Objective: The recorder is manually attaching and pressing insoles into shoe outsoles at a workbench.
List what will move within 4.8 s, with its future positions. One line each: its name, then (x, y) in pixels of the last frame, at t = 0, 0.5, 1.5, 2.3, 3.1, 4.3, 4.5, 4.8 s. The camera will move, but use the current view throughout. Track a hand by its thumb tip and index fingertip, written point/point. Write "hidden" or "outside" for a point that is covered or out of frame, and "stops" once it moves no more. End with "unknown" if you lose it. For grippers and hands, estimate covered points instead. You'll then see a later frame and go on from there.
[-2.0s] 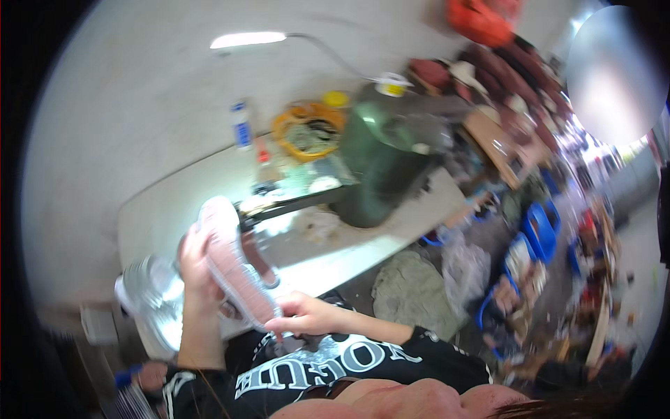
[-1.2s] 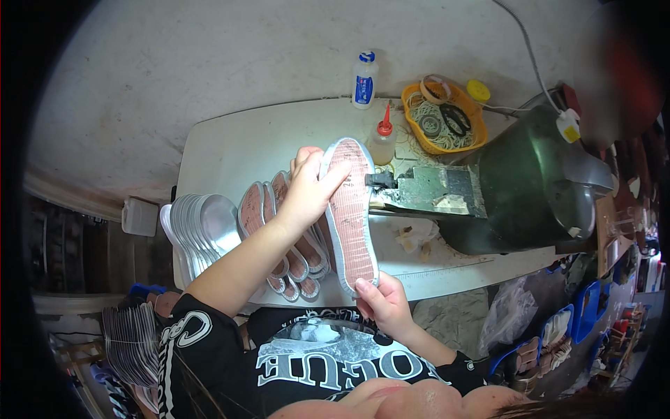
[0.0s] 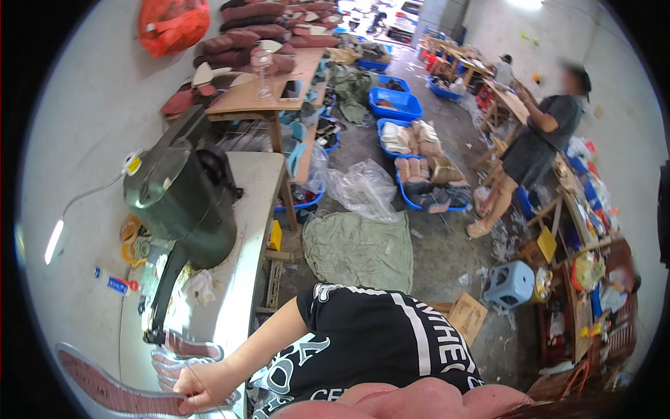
pink insole with silver edging: (117, 395) (172, 395) stops
pink insole with silver edging: hidden (189, 417) (157, 388) (167, 362) (161, 332) (144, 333) (146, 339) (153, 360)
left hand: (137, 365)/(126, 364) (196, 417)/outside (157, 395)/(158, 401) (150, 353)/(142, 344) (134, 323)/(137, 321) (143, 329)/(139, 328) (144, 332)/(143, 334) (148, 330)/(153, 338)
right hand: (187, 406)/(198, 396) (236, 393)/(244, 381) (204, 398)/(185, 392) (176, 358)/(178, 364) (179, 334)/(188, 346) (149, 321)/(153, 339) (148, 318)/(154, 339) (147, 316)/(152, 333)

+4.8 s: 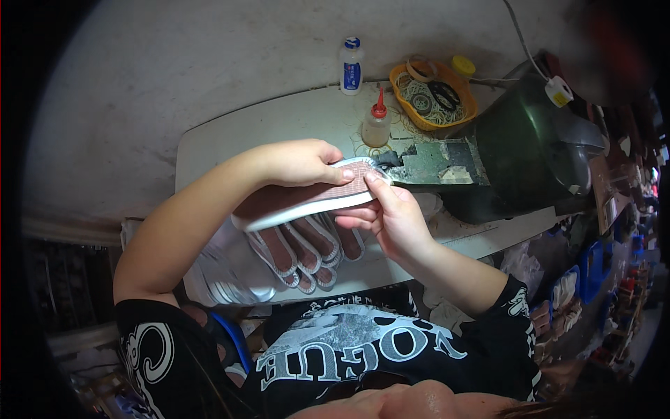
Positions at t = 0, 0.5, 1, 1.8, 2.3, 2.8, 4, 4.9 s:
pink insole with silver edging: (309, 195) (342, 232) (362, 188) (351, 163) (335, 171) (333, 221) (245, 239) (245, 239)
pink insole with silver edging: (228, 242) (228, 242) (228, 242) (228, 242) (228, 242) (228, 242) (232, 252) (208, 265)
left hand: (351, 176)/(336, 177) (360, 165)/(347, 187) (360, 137)/(326, 160) (346, 151)/(345, 105) (341, 168)/(331, 157) (353, 176)/(327, 188) (217, 241)/(197, 242) (207, 260)/(204, 271)
right hand: (375, 173)/(349, 180) (361, 201)/(347, 197) (372, 208)/(360, 205) (356, 194)/(337, 199) (373, 173)/(345, 183) (363, 185)/(348, 196) (307, 254)/(312, 219) outside

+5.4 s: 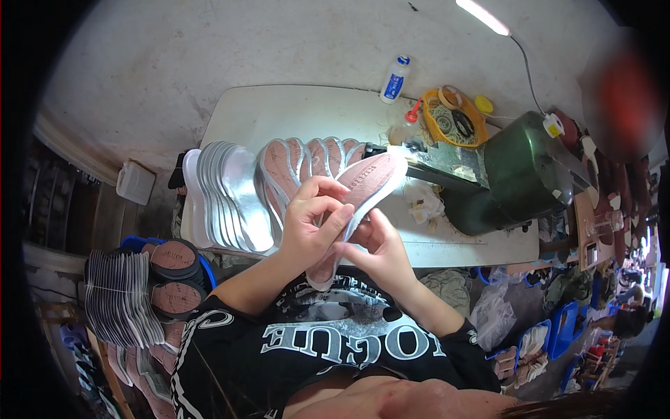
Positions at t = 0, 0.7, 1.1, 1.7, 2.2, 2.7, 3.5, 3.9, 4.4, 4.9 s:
pink insole with silver edging: (354, 207) (359, 219) (362, 184) (359, 189) (359, 188) (366, 186) (384, 168) (384, 151) (375, 148) (345, 154)
left hand: (351, 214)/(344, 217) (364, 179)/(371, 169) (362, 140)/(358, 135) (360, 138)/(367, 138) (365, 157)/(354, 135) (382, 149)/(370, 128) (380, 123)/(381, 120) (376, 108)/(355, 107) (387, 142)/(378, 137) (382, 144)/(367, 144)
right hand: (340, 248)/(345, 211) (378, 216)/(354, 204) (390, 176)/(376, 190) (414, 186)/(379, 197) (368, 187)/(369, 200) (387, 187)/(372, 198) (394, 210)/(374, 217) (398, 175)/(376, 177) (400, 152)/(378, 156) (403, 149)/(384, 151)

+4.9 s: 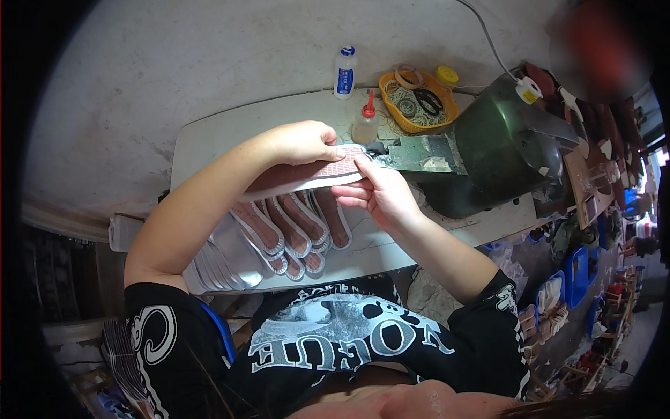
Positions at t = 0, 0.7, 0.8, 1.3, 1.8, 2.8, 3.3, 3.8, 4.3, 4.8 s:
pink insole with silver edging: (306, 173) (308, 243) (313, 241) (296, 241) (302, 243) (336, 166) (317, 167) (324, 212) (357, 191) (344, 166)
left hand: (341, 156)/(326, 157) (335, 222)/(342, 189) (323, 204)/(334, 161) (305, 219)/(317, 177) (316, 235)/(327, 217) (344, 158)/(334, 149) (342, 159)/(328, 154) (351, 163)/(341, 181) (357, 146)/(328, 169) (351, 155)/(347, 156)
right hand: (363, 157)/(345, 162) (370, 205)/(387, 205) (392, 173)/(396, 189) (357, 194)/(366, 195) (358, 224)/(367, 215) (349, 171)/(326, 170) (357, 166)/(331, 170) (363, 165)/(348, 172) (369, 230)/(360, 230) (347, 203)/(335, 210)

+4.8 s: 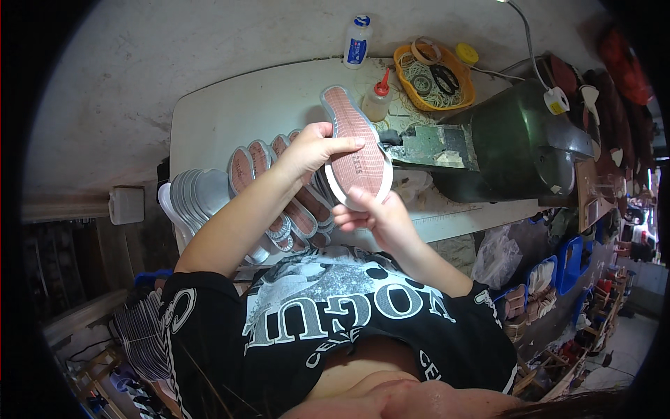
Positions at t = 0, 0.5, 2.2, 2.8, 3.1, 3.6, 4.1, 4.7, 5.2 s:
pink insole with silver edging: (355, 151) (351, 142) (339, 159) (326, 184) (320, 185) (332, 178) (335, 174) (336, 170) (339, 176)
left hand: (363, 141)/(358, 136) (359, 137)/(360, 118) (338, 130)/(331, 140) (338, 204)/(340, 196) (332, 200)/(339, 195) (341, 202)/(339, 198) (345, 195)/(331, 170) (350, 187)/(334, 160) (346, 174)/(326, 146)
right hand: (357, 191)/(344, 195) (370, 158)/(349, 161) (357, 201)/(350, 205) (357, 196)/(359, 187) (352, 184)/(351, 187) (354, 184)/(354, 183) (358, 185)/(360, 185) (367, 177)/(365, 179) (371, 204)/(376, 204)

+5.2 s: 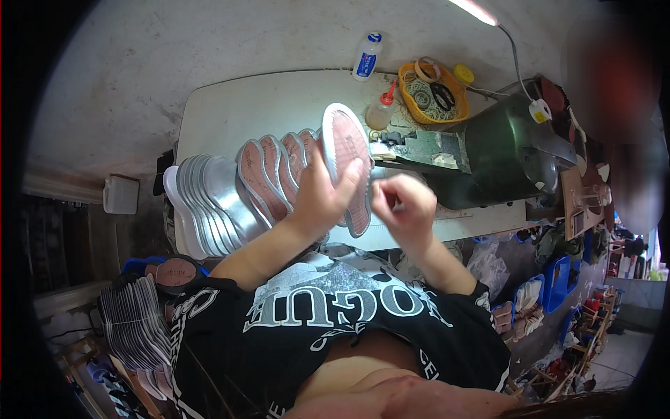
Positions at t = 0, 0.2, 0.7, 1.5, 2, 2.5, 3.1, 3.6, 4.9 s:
pink insole with silver edging: (348, 168) (355, 171) (375, 149) (280, 158) stops
pink insole with silver edging: (228, 201) (228, 201) (228, 201) (215, 207) (292, 180) (354, 189) (365, 175) (378, 161) (368, 135)
left hand: (356, 163)/(340, 138) (353, 144)/(343, 131) (362, 111)/(354, 118) (221, 199)/(217, 208) (300, 201)/(298, 208) (346, 155)/(348, 133) (354, 141)/(351, 129) (357, 115)/(359, 111) (366, 145)/(361, 135)
right hand: (377, 192)/(380, 192) (367, 212)/(360, 207) (390, 179)/(379, 190) (305, 221)/(306, 225) (308, 230)/(306, 192) (398, 186)/(359, 177) (372, 176)/(367, 189) (379, 209)/(362, 215) (374, 151)/(359, 149)

